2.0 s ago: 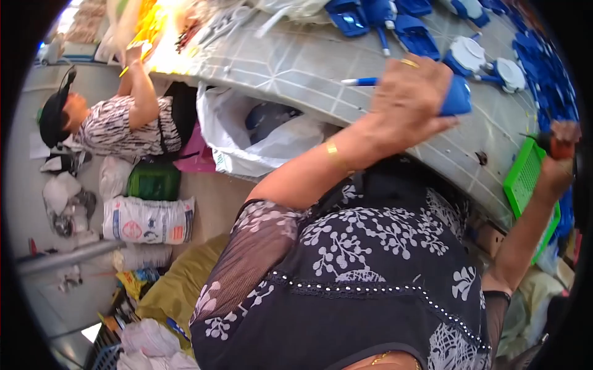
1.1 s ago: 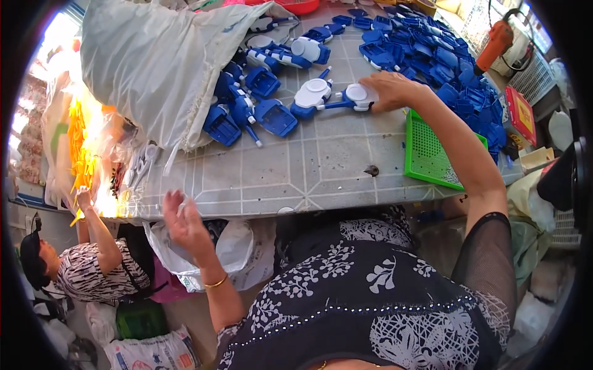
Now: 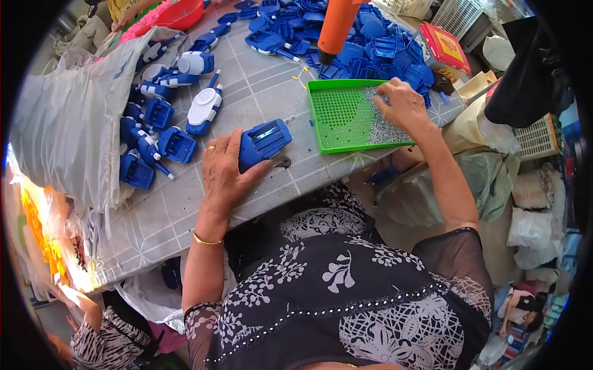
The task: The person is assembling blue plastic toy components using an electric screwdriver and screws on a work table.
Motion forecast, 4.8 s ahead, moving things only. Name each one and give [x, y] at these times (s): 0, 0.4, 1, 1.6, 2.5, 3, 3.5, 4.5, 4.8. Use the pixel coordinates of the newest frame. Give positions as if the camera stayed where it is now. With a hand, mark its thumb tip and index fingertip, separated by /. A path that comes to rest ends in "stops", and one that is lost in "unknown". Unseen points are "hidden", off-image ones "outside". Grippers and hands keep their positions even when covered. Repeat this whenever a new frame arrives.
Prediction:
orange electric screwdriver: [337, 23] [337, 23] [337, 23] [337, 23] [337, 23] [337, 23] [337, 23] [391, 60] [389, 61]
blue and white toy tank turret: [259, 143] [262, 146] [250, 151] [250, 151] [250, 155] [253, 153] stops
blue plastic battery cover: hidden [385, 62] [267, 135] [271, 138] [268, 143] stops
right hand: [379, 98]/[382, 92] [383, 60]/[387, 56] [287, 140]/[279, 131] [289, 149]/[266, 131] [293, 153]/[262, 143] [293, 155]/[260, 144] [397, 57]/[425, 46] [368, 62]/[376, 64] [369, 63]/[375, 64]

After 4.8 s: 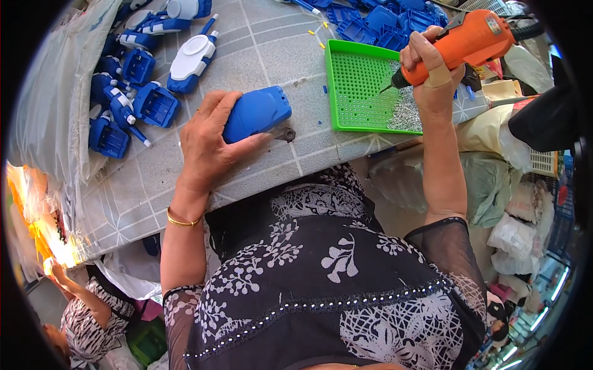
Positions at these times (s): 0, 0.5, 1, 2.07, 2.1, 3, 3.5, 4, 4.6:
orange electric screwdriver: [459, 46] [470, 44] outside [301, 18] [299, 17] [319, 19] [297, 20] [300, 19] [232, 30]
right hand: [415, 36]/[421, 39] [429, 32]/[438, 30] [346, 13]/outside [309, 24]/[327, 28] [309, 24]/[327, 30] [345, 15]/[349, 23] [334, 19]/[337, 22] [334, 19]/[341, 22] [293, 38]/[317, 39]

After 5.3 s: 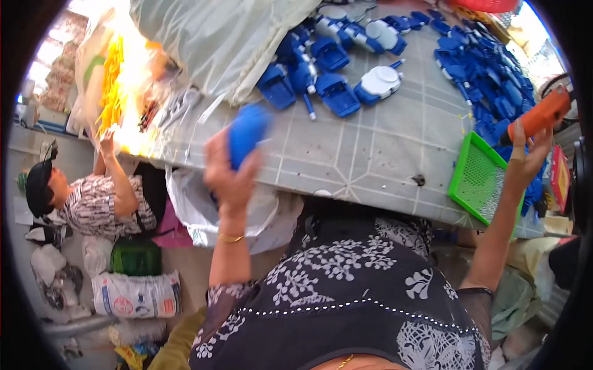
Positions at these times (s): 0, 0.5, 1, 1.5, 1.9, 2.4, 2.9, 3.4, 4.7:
orange electric screwdriver: [539, 115] hidden hidden hidden hidden hidden hidden hidden [556, 150]
blue and white toy tank turret: [378, 84] [377, 83] [405, 113] [410, 126] [396, 135] [405, 160] [410, 147] [409, 151] [406, 147]
blue and white toy tank turret: [451, 66] [451, 66] [451, 66] [453, 64] [449, 77] stops
blue plastic battery cover: hidden hidden hidden hidden hidden [473, 89] [445, 140] [427, 153] [416, 150]
left hand: [256, 148]/[230, 129] [216, 191]/[193, 187] [369, 157]/[368, 112] [408, 148]/[413, 109] [406, 134]/[395, 96] [405, 160]/[414, 127] [407, 170]/[411, 130] [410, 178]/[412, 132] [405, 167]/[408, 130]
right hand: [524, 123]/[539, 116] [395, 94]/[378, 66] [411, 108]/[413, 115] [461, 86]/[461, 79] [459, 82]/[457, 78] [467, 99]/[468, 92] [451, 118]/[447, 120] [428, 174]/[429, 141] [549, 127]/[548, 122]

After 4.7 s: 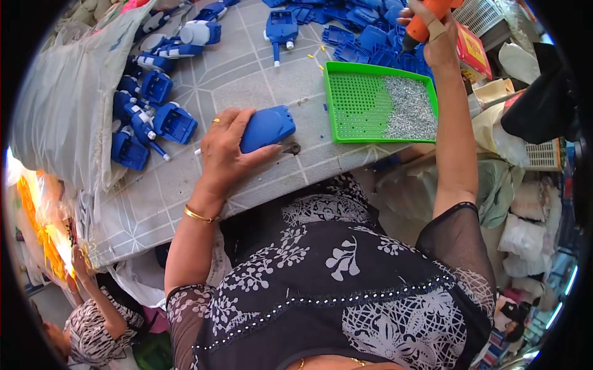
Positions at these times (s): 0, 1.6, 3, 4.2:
orange electric screwdriver: [428, 17] [344, 36] [404, 65] [339, 37]
right hand: [416, 5]/[413, 2] [363, 44]/[362, 35] [380, 64]/[386, 59] [364, 33]/[359, 26]

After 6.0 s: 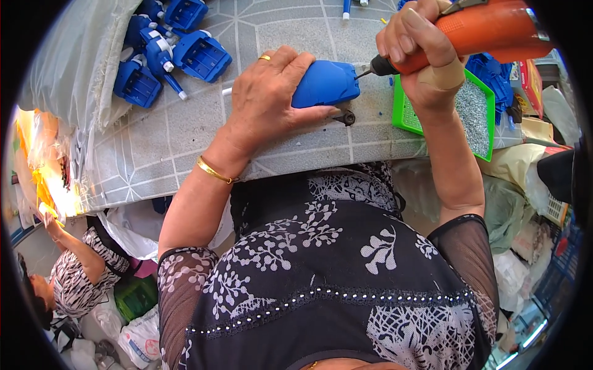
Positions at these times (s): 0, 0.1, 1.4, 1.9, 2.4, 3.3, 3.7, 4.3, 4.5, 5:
blue and white toy tank turret: [201, 55] [201, 55] [209, 56] [278, 104] [332, 87] [331, 90] [327, 88] [318, 88] [317, 89] [328, 87]
blue plastic battery cover: hidden hidden hidden hidden hidden [499, 83] [338, 143] [357, 84] [348, 87] [345, 86]
left hand: [331, 111]/[313, 62] [332, 110]/[315, 61] [151, 205]/[135, 205] [273, 139]/[253, 81] [326, 112]/[321, 62] [332, 115]/[317, 52] [317, 147]/[325, 131] [336, 123]/[316, 57] [334, 123]/[313, 62] [338, 120]/[331, 65]
right hand: [419, 18]/[430, 19] [395, 12]/[418, 27] [225, 52]/[222, 25] [314, 85]/[292, 55] [469, 66]/[467, 60] [515, 91]/[519, 88] [382, 173]/[373, 127] [374, 108]/[377, 73] [365, 109]/[367, 75] [363, 109]/[350, 74]

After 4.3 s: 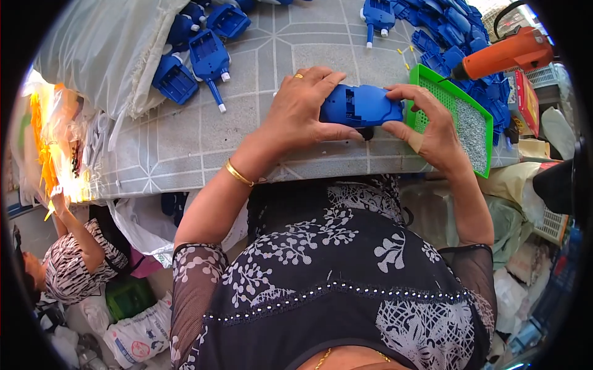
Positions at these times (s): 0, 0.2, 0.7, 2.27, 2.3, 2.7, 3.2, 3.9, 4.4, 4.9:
orange electric screwdriver: [505, 55] [505, 55] [505, 55] [503, 95] [503, 94] [504, 97] [513, 93] [504, 99] [500, 97] [513, 88]
blue plastic battery cover: [375, 105] [367, 106] [365, 106] [362, 106] [362, 106] [363, 106] [363, 103] stops
left hand: [356, 136]/[342, 79] [354, 137]/[339, 83] [357, 134]/[355, 87] [351, 128]/[349, 85] [351, 128]/[349, 86] [351, 130]/[350, 85] [354, 127]/[346, 84] stops
right hand: [389, 126]/[392, 96] [380, 126]/[383, 97] [378, 127]/[370, 96] [467, 77]/[467, 78] [468, 76]/[467, 77] [465, 81]/[467, 79] [487, 73]/[488, 72] [471, 81]/[476, 83] [466, 80]/[470, 79] [494, 64]/[494, 69]

